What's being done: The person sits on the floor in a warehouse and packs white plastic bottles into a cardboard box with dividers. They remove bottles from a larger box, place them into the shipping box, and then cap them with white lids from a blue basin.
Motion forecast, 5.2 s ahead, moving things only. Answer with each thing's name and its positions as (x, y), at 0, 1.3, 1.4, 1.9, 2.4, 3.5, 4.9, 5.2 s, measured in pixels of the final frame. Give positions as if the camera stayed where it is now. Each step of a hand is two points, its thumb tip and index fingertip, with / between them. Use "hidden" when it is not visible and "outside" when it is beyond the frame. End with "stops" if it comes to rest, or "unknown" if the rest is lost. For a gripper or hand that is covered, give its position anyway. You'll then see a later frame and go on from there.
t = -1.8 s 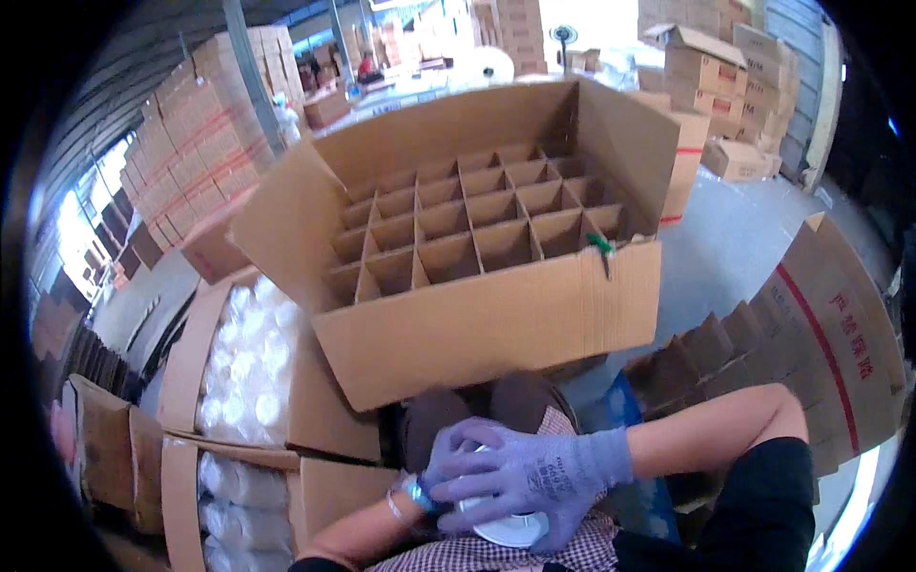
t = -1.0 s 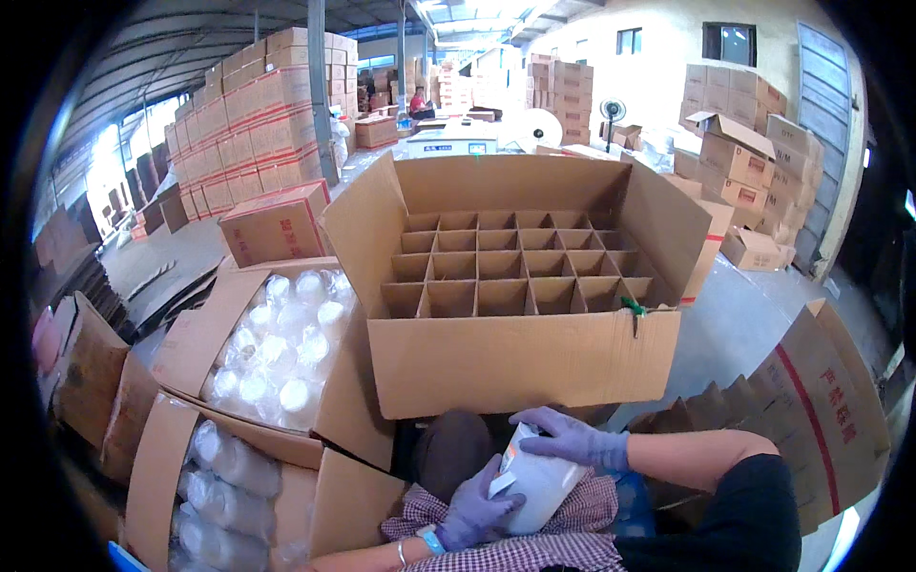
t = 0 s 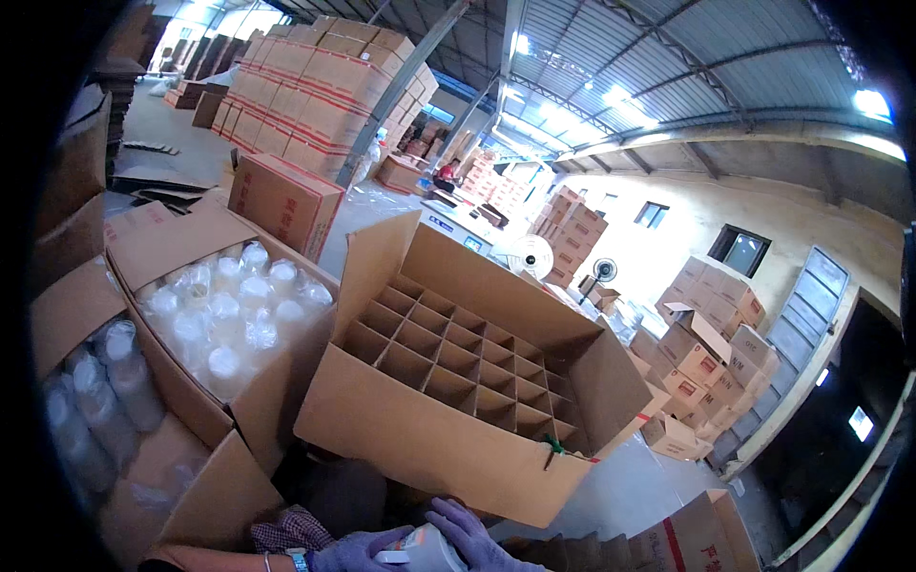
white plastic flask with handle: (426, 552) (413, 555) (412, 548) (389, 519) (419, 526) (426, 522) (510, 519) outside
clear plastic bag: hidden hidden hidden hidden hidden (531, 362) (590, 526) outside
left hand: outside/(413, 529) (396, 559)/(388, 524) (392, 544)/(378, 507) (364, 552)/(358, 510) unknown
right hand: outside/(434, 512) (426, 546)/(412, 495) (421, 521)/(410, 482) (432, 474)/(414, 477) (463, 481)/(445, 478) (439, 382)/(437, 364) (470, 565)/(528, 552) outside

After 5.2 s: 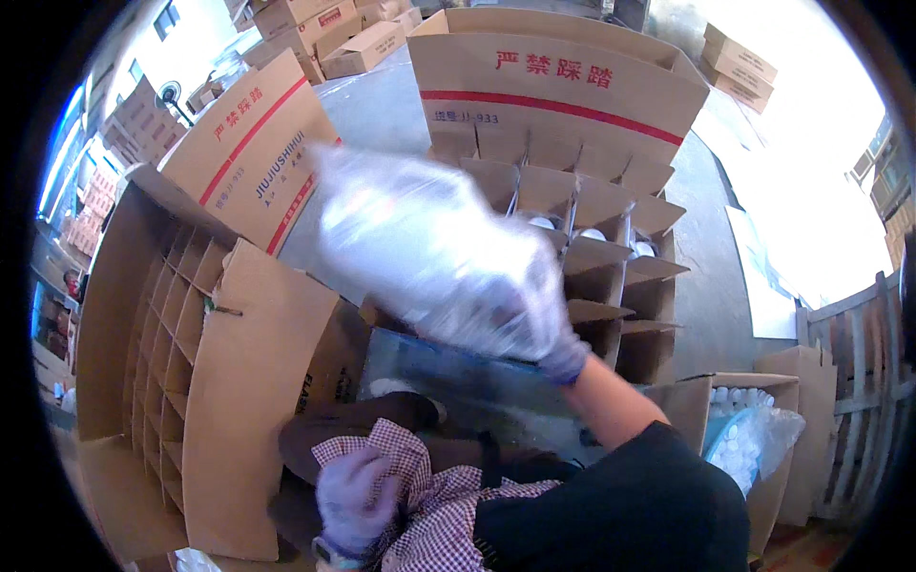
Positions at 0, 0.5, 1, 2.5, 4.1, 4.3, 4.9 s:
white plastic flask with handle: (437, 257) (477, 194) hidden hidden hidden hidden hidden
clear plastic bag: (426, 250) (475, 191) hidden hidden hidden hidden hidden
white cup lid: hidden hidden hidden (160, 471) (147, 529) (149, 500) outside
left hand: (388, 483)/(382, 467) outside unknown
right hand: (499, 285)/(499, 241) (468, 187)/(495, 178) (378, 271)/(380, 256) (156, 460)/(145, 427) outside/(205, 556) (161, 496)/(128, 474) outside

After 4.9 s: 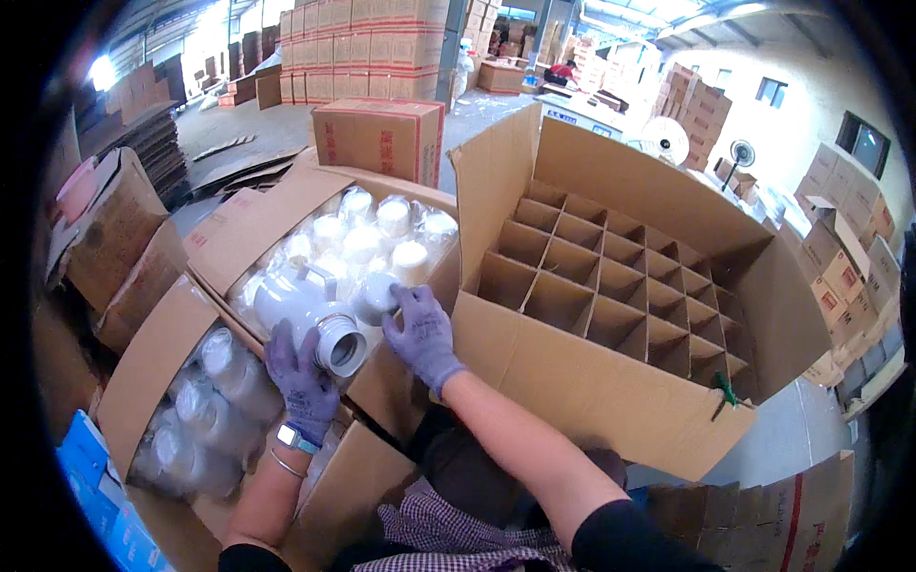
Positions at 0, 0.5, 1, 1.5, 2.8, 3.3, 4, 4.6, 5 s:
white plastic flask with handle: (308, 317) (306, 331) (309, 338) stops
green utility knife: (724, 392) (724, 392) (722, 388) (435, 363) (359, 395) stops
empty cardboard box with dividers: (615, 300) (615, 300) (615, 300) (615, 300) (629, 282) (633, 265) (621, 255) (616, 290) (617, 278)
left hand: (326, 368)/(312, 329) (299, 383)/(272, 338) (316, 398)/(279, 355) (351, 431)/(312, 388) (583, 476)/(614, 435) (624, 361)/(644, 324) (480, 319)/(464, 300) (538, 413)/(554, 374) (552, 363)/(572, 345)
right hand: (385, 323)/(393, 292) (463, 385)/(473, 348) (722, 378)/(730, 380) (451, 381)/(455, 376) (781, 258)/(787, 224) (741, 301)/(775, 241) (637, 256)/(682, 189) (611, 344)/(629, 302) (681, 408)/(671, 391)

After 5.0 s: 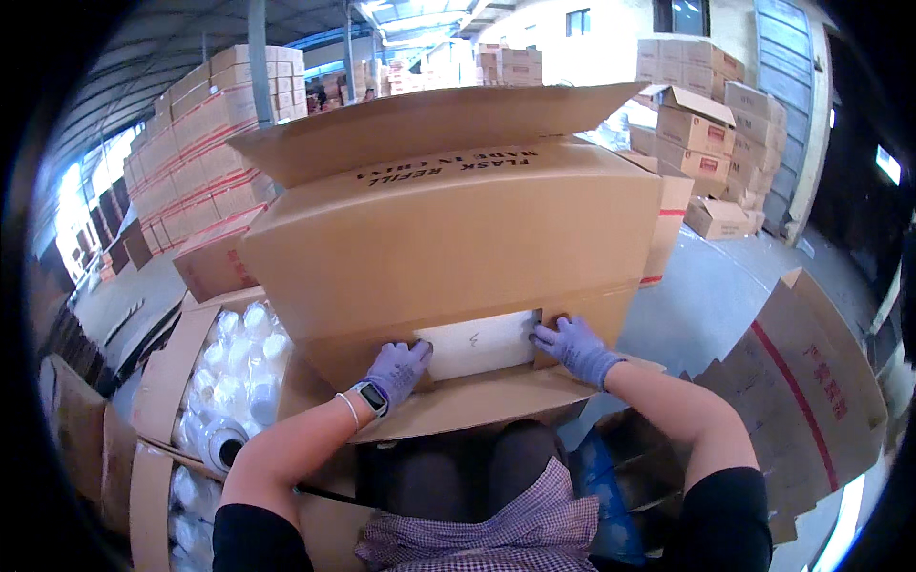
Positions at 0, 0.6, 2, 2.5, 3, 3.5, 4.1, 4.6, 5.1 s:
empty cardboard box with dividers: (458, 272) (504, 251) (514, 301) (579, 362) (519, 361) (488, 360) (273, 323) (66, 265) (183, 298)
white liner sheet: (479, 345) (476, 255) (662, 70) hidden hidden hidden hidden hidden hidden
left hand: (414, 375)/(422, 351) (358, 400)/(343, 391) (318, 344)/(340, 306) (426, 463)/(463, 438) (355, 372)/(333, 354) (362, 386)/(369, 382) (130, 542)/(123, 506) unknown
right hand: (557, 347)/(537, 338) (699, 329)/(695, 309) unknown

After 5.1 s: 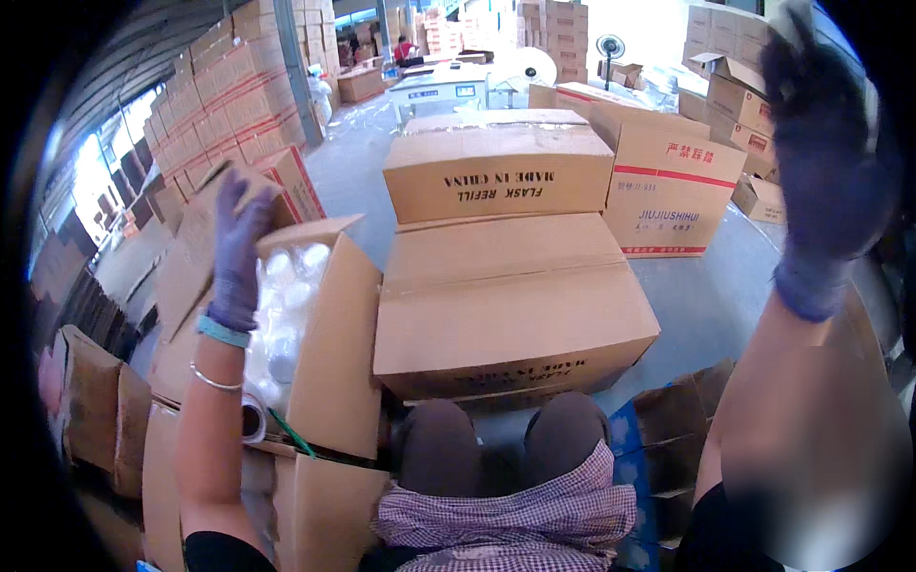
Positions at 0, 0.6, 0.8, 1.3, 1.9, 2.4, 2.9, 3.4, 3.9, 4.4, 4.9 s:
cardboard box of glass flask refills: (508, 307) (508, 295) (509, 296) (509, 305) (513, 329) (509, 328) (510, 327) (516, 326) (518, 334) (516, 333) (520, 318)
left hand: (261, 195)/(242, 175) (388, 328)/(373, 327) (387, 322)/(368, 324) (354, 278)/(374, 281) (390, 452)/(380, 439) (438, 431)/(420, 412) (489, 424)/(483, 429) (532, 430)/(533, 421) (599, 404)/(604, 390) (602, 424)/(605, 415) (487, 374)/(492, 350)
right hand: (857, 118)/(801, 45) (625, 313)/(651, 312) (626, 315)/(651, 314) (642, 281)/(636, 293) (646, 400)/(656, 393) (597, 413)/(609, 393) (630, 343)/(633, 344) (648, 409)/(646, 394) (655, 413)/(647, 410) (654, 391)/(656, 379) (617, 354)/(619, 333)

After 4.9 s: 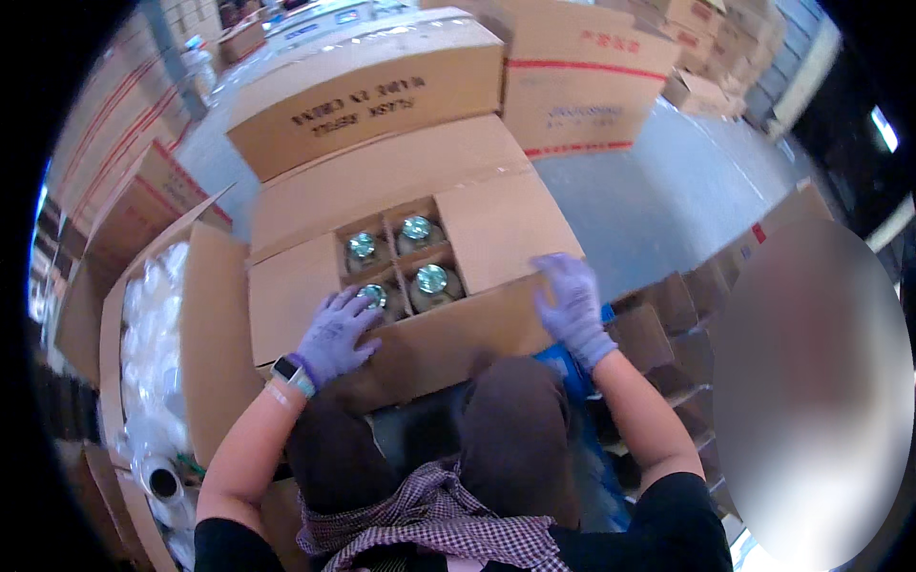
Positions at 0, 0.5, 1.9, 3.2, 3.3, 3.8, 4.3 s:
cardboard box of glass flask refills: (408, 265) (385, 244) (399, 253) stops
blue basin of white lids: hidden hidden hidden outside outside outside (719, 556)
left hand: (378, 345)/(379, 314) (304, 322)/(290, 313) unknown
right hand: (537, 292)/(536, 264) (510, 249)/(520, 238) (403, 354)/(404, 346) outside outside outside outside

